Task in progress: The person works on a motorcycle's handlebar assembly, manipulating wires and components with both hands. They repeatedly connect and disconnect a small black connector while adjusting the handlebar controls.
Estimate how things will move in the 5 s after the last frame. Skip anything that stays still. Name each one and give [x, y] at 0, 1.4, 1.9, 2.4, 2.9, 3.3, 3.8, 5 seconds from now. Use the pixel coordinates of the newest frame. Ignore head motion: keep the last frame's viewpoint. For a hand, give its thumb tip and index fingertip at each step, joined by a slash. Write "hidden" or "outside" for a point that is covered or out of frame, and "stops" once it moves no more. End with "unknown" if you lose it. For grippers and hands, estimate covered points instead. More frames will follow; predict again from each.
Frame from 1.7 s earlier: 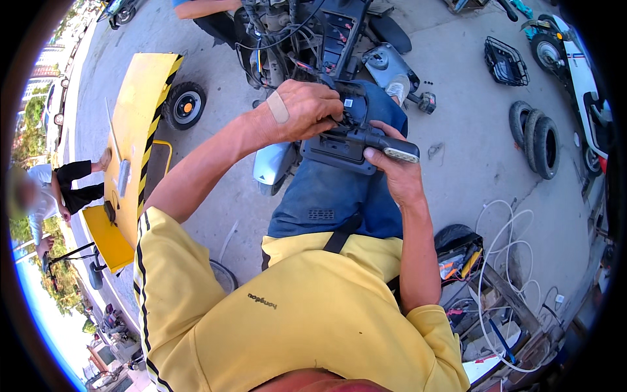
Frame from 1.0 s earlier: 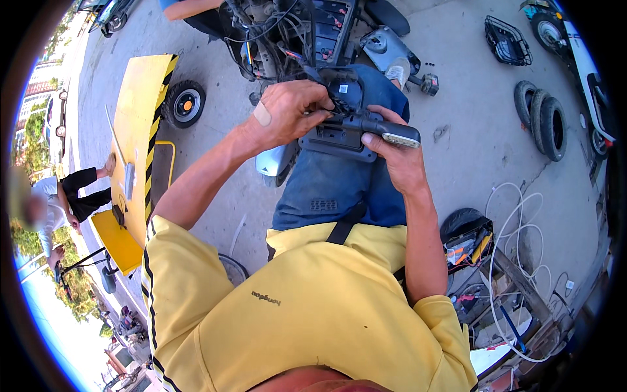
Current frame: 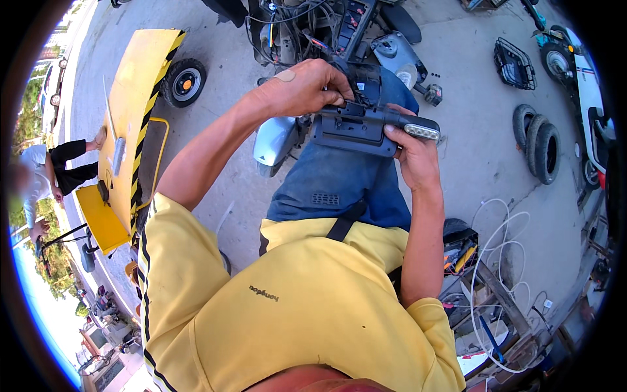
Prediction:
black dashboard housing with turn signals: [357, 116] [370, 115] [351, 115] [352, 110] [353, 105] [351, 104] [345, 112] [378, 140]
small black metal bracket: hidden hidden [329, 119] [313, 120] [327, 121] [320, 129] [320, 131] [319, 163]
left hand: [339, 100]/[348, 95] [344, 119]/[347, 111] [319, 125]/[320, 121] [308, 120]/[297, 116] [319, 122]/[313, 117] [307, 129]/[312, 122] [310, 131]/[309, 127] [317, 166]/[302, 153]
right hand: [387, 127]/[389, 107] [386, 142]/[398, 113] [371, 155]/[387, 125] [370, 152]/[386, 123] [373, 153]/[388, 122] [365, 157]/[383, 128] [364, 160]/[380, 132] [382, 170]/[408, 145]

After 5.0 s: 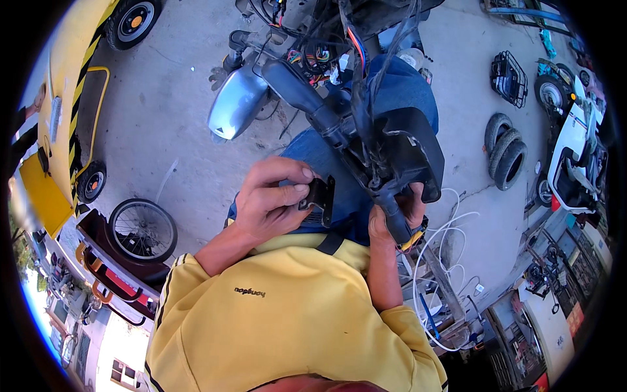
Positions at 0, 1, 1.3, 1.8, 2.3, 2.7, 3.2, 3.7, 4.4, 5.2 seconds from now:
black dashboard housing with turn signals: [382, 157] [380, 159] [362, 134] [353, 132] [352, 131] [347, 131] [347, 133] [356, 130] [388, 130] [461, 174]
small black metal bracket: [319, 196] [330, 186] [318, 171] [312, 148] [307, 143] [302, 143] [307, 147] [320, 148] [352, 130] [405, 103]
left hand: [312, 191]/[303, 188] [322, 177]/[314, 178] [303, 162]/[304, 168] [296, 146]/[304, 155] [291, 136]/[299, 146] [286, 139]/[290, 149] [295, 146]/[290, 152] [302, 148]/[306, 153] [341, 132]/[372, 128] [394, 114]/[401, 85]
right hand: [379, 195]/[413, 175] [379, 189]/[402, 178] [373, 188]/[397, 170] [361, 186]/[392, 175] [364, 186]/[393, 176] [361, 185]/[389, 176] [363, 184]/[390, 177] [369, 190]/[391, 169] [379, 173]/[413, 147] [501, 186]/[514, 144]

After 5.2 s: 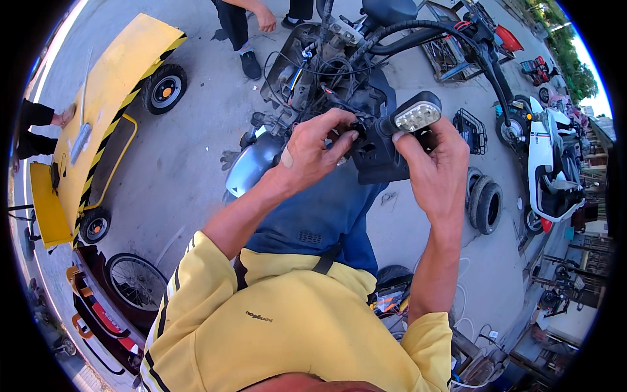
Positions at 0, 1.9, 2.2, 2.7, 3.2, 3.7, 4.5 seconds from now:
black dashboard housing with turn signals: [384, 142] [360, 11] [364, 11] [368, 8] [370, 9] [373, 9] [356, 7]
small black metal bracket: [357, 131] [367, 37] [364, 34] hidden hidden hidden hidden
left hand: [352, 139]/[353, 122] [363, 32]/[368, 27] [357, 32]/[361, 26] [360, 32]/[360, 26] [356, 26]/[357, 29] [362, 24]/[362, 31] [352, 28]/[355, 26]
right hand: [404, 136]/[406, 119] outside outside outside outside outside [339, 4]/outside

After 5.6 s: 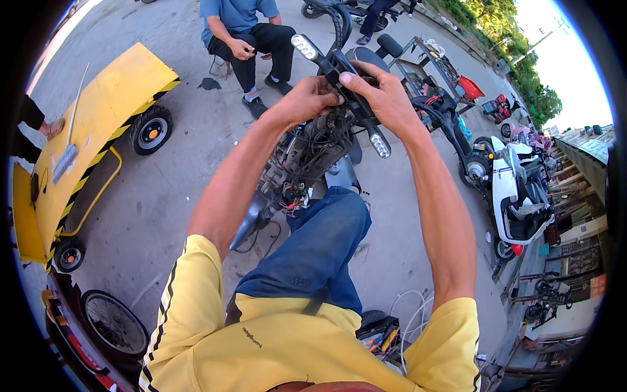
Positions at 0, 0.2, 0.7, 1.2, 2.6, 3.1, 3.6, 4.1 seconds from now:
left hand: [342, 101]/[342, 99] [356, 102]/[359, 100] [345, 97]/[346, 93] [340, 98]/[341, 100] [330, 102]/[340, 101] [334, 109]/[345, 102] [342, 115]/[344, 102] [345, 116]/[343, 100]
right hand: [345, 78]/[353, 70] [355, 87]/[364, 71] [345, 83]/[361, 69] [345, 81]/[357, 71] [344, 100]/[358, 82] [346, 100]/[357, 83] stops

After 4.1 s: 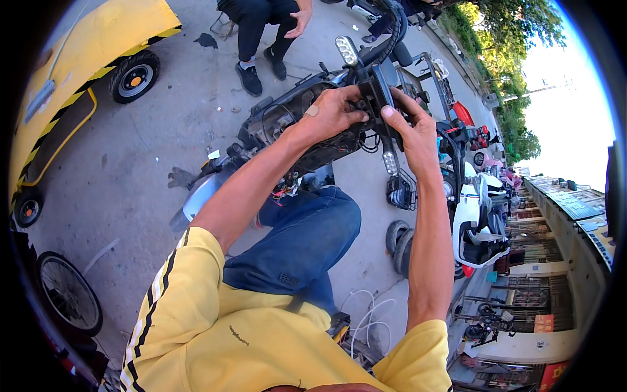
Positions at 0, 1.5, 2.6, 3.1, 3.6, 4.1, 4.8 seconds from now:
black dashboard housing with turn signals: [376, 96] [394, 99] [400, 166] [349, 214] [338, 227] [341, 226] [334, 220]
left hand: [364, 116]/[366, 100] [376, 105]/[378, 96] [377, 155]/[387, 146] [348, 204]/[358, 195] [341, 217]/[346, 211] [341, 213]/[352, 210] [330, 210]/[345, 208]
right hand: [383, 109]/[390, 93] [401, 113]/[412, 93] [394, 196]/[411, 166] [358, 230]/[356, 205] [334, 236]/[346, 220] [336, 235]/[356, 220] [335, 238]/[354, 221]

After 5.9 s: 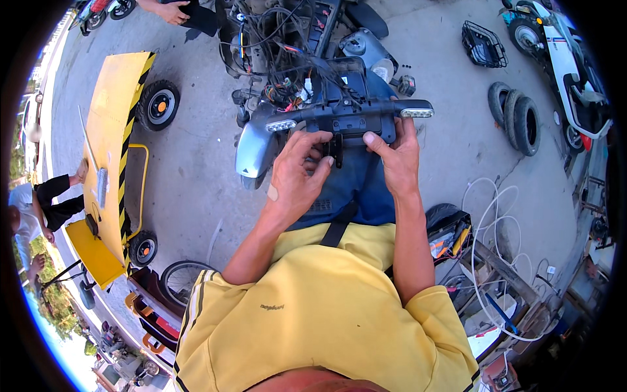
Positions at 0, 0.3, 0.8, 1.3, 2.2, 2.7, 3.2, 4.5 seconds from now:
small black metal bracket: [334, 149] [328, 167] [325, 168] [322, 167] [351, 136] [353, 135] [323, 131] [337, 180]
left hand: [327, 160]/[328, 137] [325, 181]/[323, 157] [323, 185]/[321, 158] [317, 183]/[314, 158] [345, 143]/[342, 134] [344, 142]/[341, 133] [311, 131]/[315, 130] [330, 184]/[331, 176]
right hand: [366, 135]/[392, 96] [366, 134]/[391, 97] [366, 132]/[391, 96] [367, 133]/[390, 98] [368, 136]/[392, 99] [371, 137]/[392, 101] [375, 124]/[389, 95] [375, 136]/[391, 96]

